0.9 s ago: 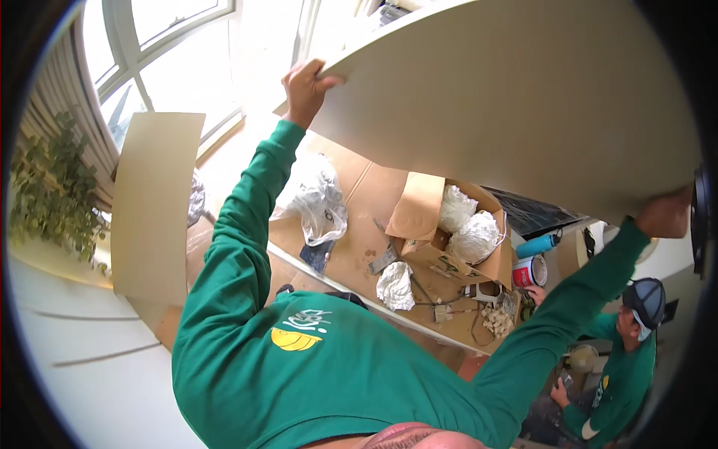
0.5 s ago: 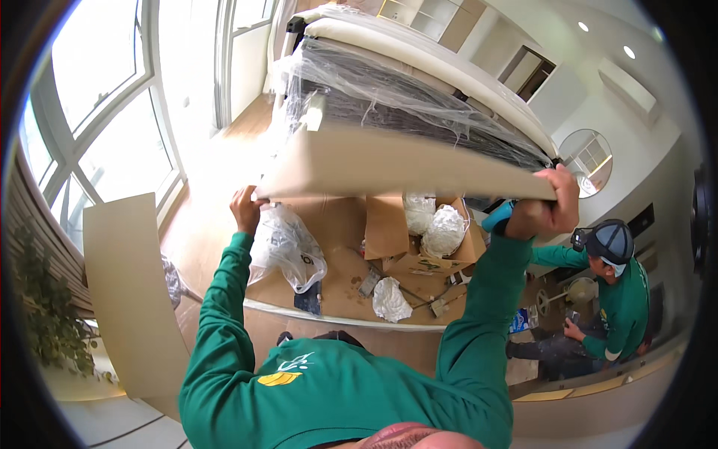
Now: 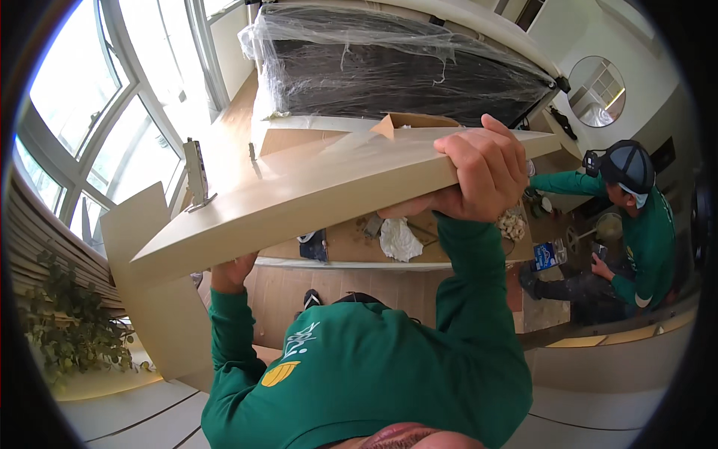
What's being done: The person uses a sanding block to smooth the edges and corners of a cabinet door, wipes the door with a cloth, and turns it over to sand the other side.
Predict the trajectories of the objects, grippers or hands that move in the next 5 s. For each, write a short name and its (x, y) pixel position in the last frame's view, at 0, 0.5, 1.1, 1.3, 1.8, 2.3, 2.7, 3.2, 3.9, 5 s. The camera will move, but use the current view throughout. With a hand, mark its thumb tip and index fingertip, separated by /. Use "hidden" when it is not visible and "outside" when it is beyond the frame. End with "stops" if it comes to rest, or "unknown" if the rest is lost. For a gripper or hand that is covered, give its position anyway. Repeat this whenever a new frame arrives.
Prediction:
beige cabinet door with hinges: (337, 185) (394, 255) (394, 268) (394, 271) (400, 263) (388, 264) (391, 265) (395, 263) (398, 259) (389, 245)
small sanding block: hidden hidden hidden hidden hidden (552, 291) (527, 283) (422, 348) (536, 229) (512, 244)
left hand: (253, 237)/(236, 212) (279, 305)/(288, 279) (301, 341)/(305, 323) (295, 344)/(304, 325) (306, 331)/(320, 315) (370, 323)/(393, 313) (374, 327)/(397, 317) (369, 325)/(391, 316) (367, 325)/(387, 319) (382, 305)/(400, 302)
right hand: (396, 189)/(442, 140) (479, 264)/(493, 261) (424, 278)/(428, 271) (426, 284)/(431, 278) (440, 280)/(444, 274) (545, 298)/(547, 288) (537, 291)/(530, 274) (454, 339)/(436, 324) (542, 236)/(537, 217) (505, 261)/(504, 241)

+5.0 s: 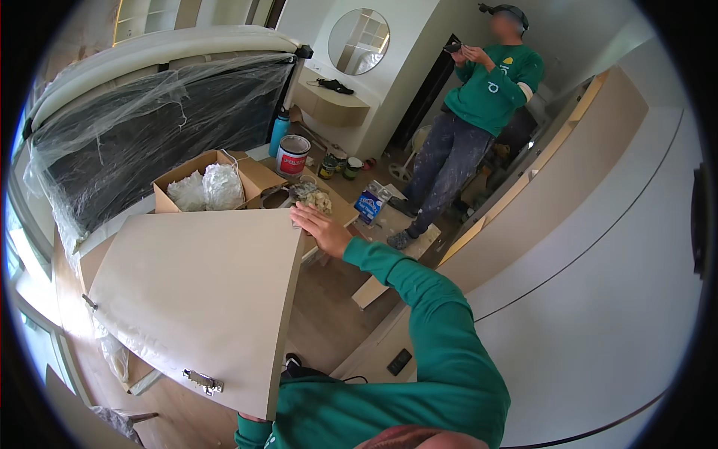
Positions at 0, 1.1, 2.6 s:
beige cabinet door with hinges: (202, 297) (208, 309) (210, 319)
small sanding block: (298, 219) hidden (277, 325)
left hand: (238, 351)/(251, 337) (245, 374)/(253, 353) (244, 374)/(251, 351)
right hand: (306, 237)/(288, 223) (289, 382)/(265, 383) (292, 348)/(271, 341)

